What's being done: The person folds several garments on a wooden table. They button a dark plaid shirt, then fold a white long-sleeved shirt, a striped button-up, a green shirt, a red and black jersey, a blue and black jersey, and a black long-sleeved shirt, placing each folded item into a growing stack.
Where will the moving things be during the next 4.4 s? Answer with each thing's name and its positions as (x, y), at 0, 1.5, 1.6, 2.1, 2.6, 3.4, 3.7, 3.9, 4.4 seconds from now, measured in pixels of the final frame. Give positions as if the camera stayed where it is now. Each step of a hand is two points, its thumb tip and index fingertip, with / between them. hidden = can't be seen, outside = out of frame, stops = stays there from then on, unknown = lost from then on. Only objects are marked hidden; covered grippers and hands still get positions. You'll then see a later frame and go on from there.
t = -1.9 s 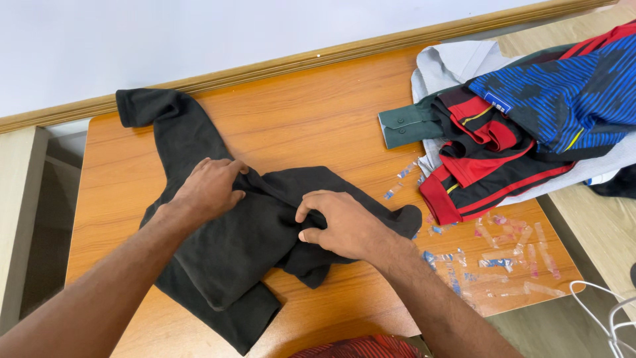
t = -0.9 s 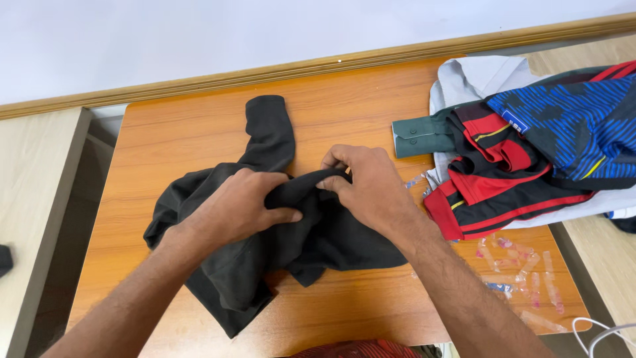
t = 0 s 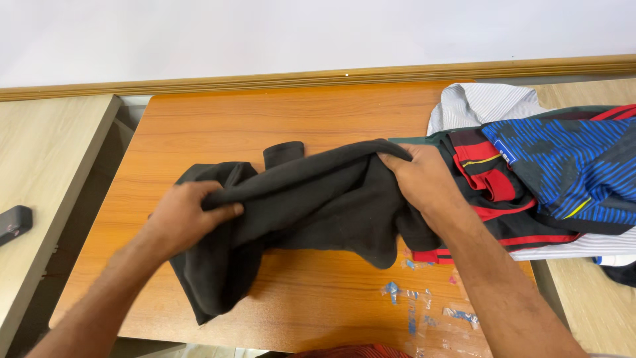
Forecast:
black long-sleeved shirt: (293, 207) (319, 200) (328, 177) (309, 211) (294, 217) (315, 256) (317, 244) (315, 223) (321, 230)
left hand: (240, 211)/(225, 203) (226, 211)/(213, 195) (181, 166)/(170, 158) (201, 204)/(210, 193) (265, 258)/(290, 230) (184, 252)/(186, 235) (128, 205)/(127, 189) (143, 127)/(132, 96) (218, 211)/(195, 214)
right hand: (378, 153)/(367, 157) (460, 84)/(463, 73) (478, 72)/(482, 64) (442, 135)/(438, 132) (397, 208)/(388, 201) (460, 210)/(468, 210) (476, 186)/(481, 174) (475, 155)/(485, 142) (402, 240)/(424, 213)

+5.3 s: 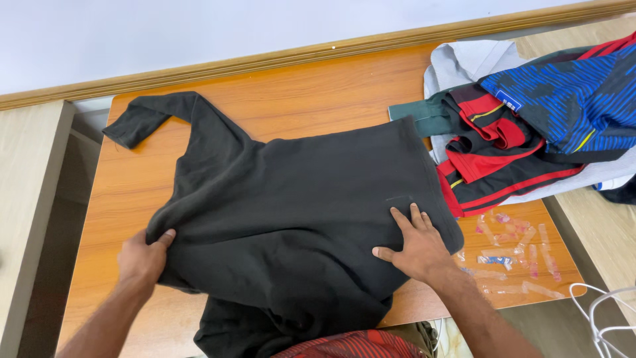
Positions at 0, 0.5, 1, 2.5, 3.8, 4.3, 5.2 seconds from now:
black long-sleeved shirt: (298, 224) (290, 227) (293, 229) (288, 242) (301, 241) (301, 253) (303, 242)
left hand: (173, 233)/(161, 237) (178, 283)/(147, 299) (192, 243)/(165, 220) (192, 184)/(166, 174) (263, 232)/(256, 226) (276, 197)/(269, 203) (212, 235)/(179, 236)
right hand: (375, 254)/(395, 208) (387, 268)/(408, 224) (378, 224)/(389, 186) (373, 227)/(402, 177) (310, 184)/(322, 188) (292, 236)/(298, 220) (396, 200)/(398, 184)

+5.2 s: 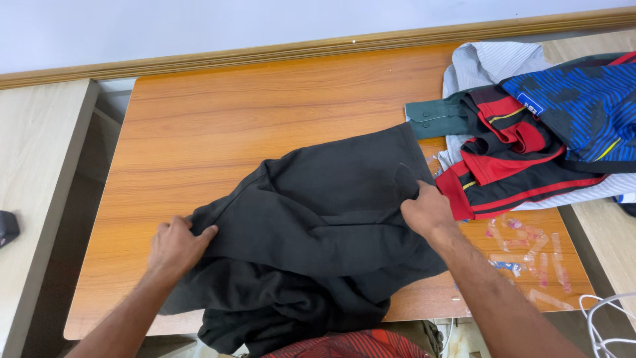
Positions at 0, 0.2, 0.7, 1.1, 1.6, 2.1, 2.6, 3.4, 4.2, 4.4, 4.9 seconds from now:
black long-sleeved shirt: (308, 239) (306, 237) (310, 239) (305, 214) (293, 198) (290, 200) (288, 202) (284, 184) (284, 184) (283, 190) (281, 206)
left hand: (218, 226)/(185, 225) (205, 233)/(171, 249) (205, 219)/(201, 222) (182, 157)/(185, 156) (167, 129)/(175, 127) (207, 153)/(207, 166) (233, 193)/(213, 203) (137, 67)/(106, 27) (206, 232)/(210, 246) (167, 261)/(163, 282) (186, 265)/(161, 277)
right hand: (406, 202)/(410, 186) (413, 197)/(414, 180) (391, 194)/(383, 166) (387, 177)/(388, 151) (378, 158)/(383, 141) (336, 156)/(335, 158) (340, 205)/(349, 188) (367, 237)/(376, 195) (394, 196)/(395, 191) (413, 175)/(416, 176) (390, 217)/(400, 201)

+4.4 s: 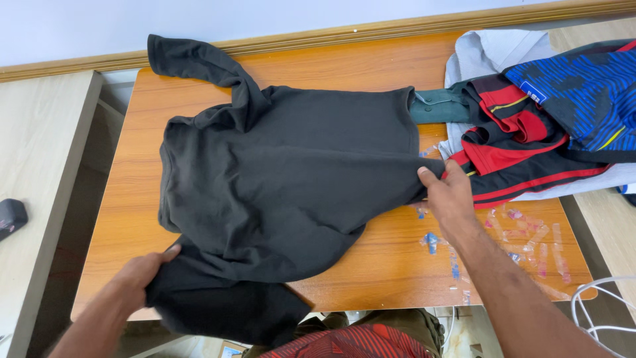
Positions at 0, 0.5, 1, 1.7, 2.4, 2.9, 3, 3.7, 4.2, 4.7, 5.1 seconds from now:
black long-sleeved shirt: (288, 184) (287, 200) (287, 202) (295, 214) (301, 214) (312, 206) (312, 206) (302, 223) (293, 229) (289, 236) (285, 234)
left hand: (174, 253)/(171, 275) (193, 258)/(169, 270) (157, 261)/(145, 272) (196, 247)/(168, 218) (199, 212)/(179, 190) (206, 152)/(214, 170) (202, 150)/(213, 163) (150, 202)/(166, 201) (151, 195)/(142, 201) (212, 197)/(182, 175) (186, 184)/(149, 175)
right hand: (422, 168)/(425, 169) (398, 212)/(408, 195) (415, 213)/(417, 207) (406, 202)/(418, 182) (407, 195)/(421, 182) (401, 154)/(419, 124) (400, 148)/(416, 122) (428, 132)/(443, 154) (401, 166)/(416, 165) (371, 206)/(377, 192) (367, 214)/(372, 195)

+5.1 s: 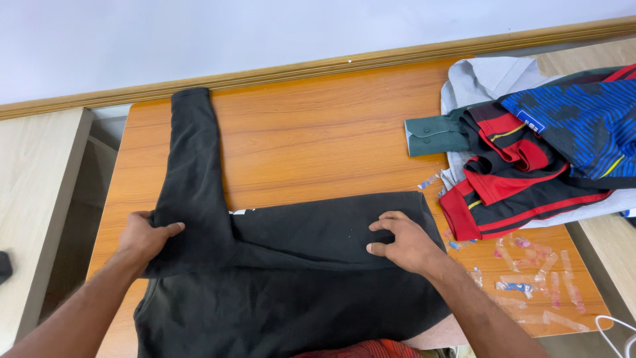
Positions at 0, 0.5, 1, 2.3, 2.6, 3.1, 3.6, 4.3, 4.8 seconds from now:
black long-sleeved shirt: (288, 273) (285, 276) (282, 271) (296, 283) (301, 291) (297, 291) (296, 293) (296, 284) (295, 281)
left hand: (183, 225)/(144, 217) (170, 220)/(166, 208) (157, 227)/(152, 229) (223, 255)/(217, 240) (254, 268)/(264, 255) (244, 289)/(259, 277) (243, 291)/(252, 282) (194, 322)/(190, 310) (160, 283)/(159, 272)
right hand: (371, 250)/(374, 229) (372, 255)/(374, 238) (362, 246)/(363, 234) (286, 258)/(272, 220) (277, 274)/(238, 233) (280, 298)/(282, 281) (271, 314)/(257, 271) (370, 249)/(376, 239) (419, 220)/(410, 216)

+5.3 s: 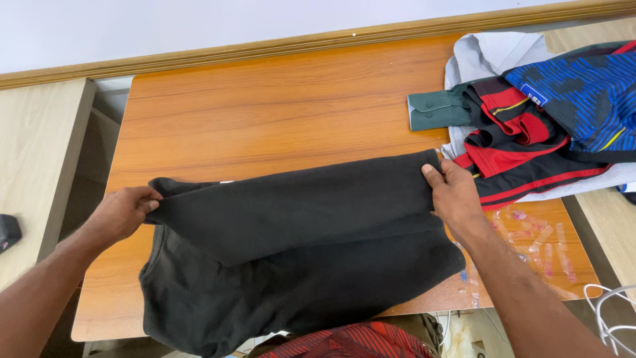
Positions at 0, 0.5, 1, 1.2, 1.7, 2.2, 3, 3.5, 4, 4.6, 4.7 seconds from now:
black long-sleeved shirt: (298, 249) (305, 254) (307, 257) (307, 258) (302, 242) (296, 186) (297, 184) (301, 185) (312, 183) (309, 182) (307, 184)
left hand: (155, 205)/(157, 202) (185, 197)/(162, 187) (171, 223)/(172, 186) (169, 219)/(175, 195) (153, 188)/(144, 185) (134, 92)/(103, 83) (220, 263)/(173, 253) (212, 296)/(198, 310) (178, 274)/(167, 284) (199, 318)/(192, 324) (185, 316)/(185, 322)
right hand: (427, 173)/(425, 177) (418, 195)/(456, 181) (417, 202)/(426, 194) (419, 205)/(444, 194) (422, 179)/(426, 171) (444, 111)/(458, 97) (422, 187)/(430, 183) (417, 195)/(420, 193) (433, 187)/(430, 177) (439, 198)/(442, 202) (440, 197)/(443, 200)

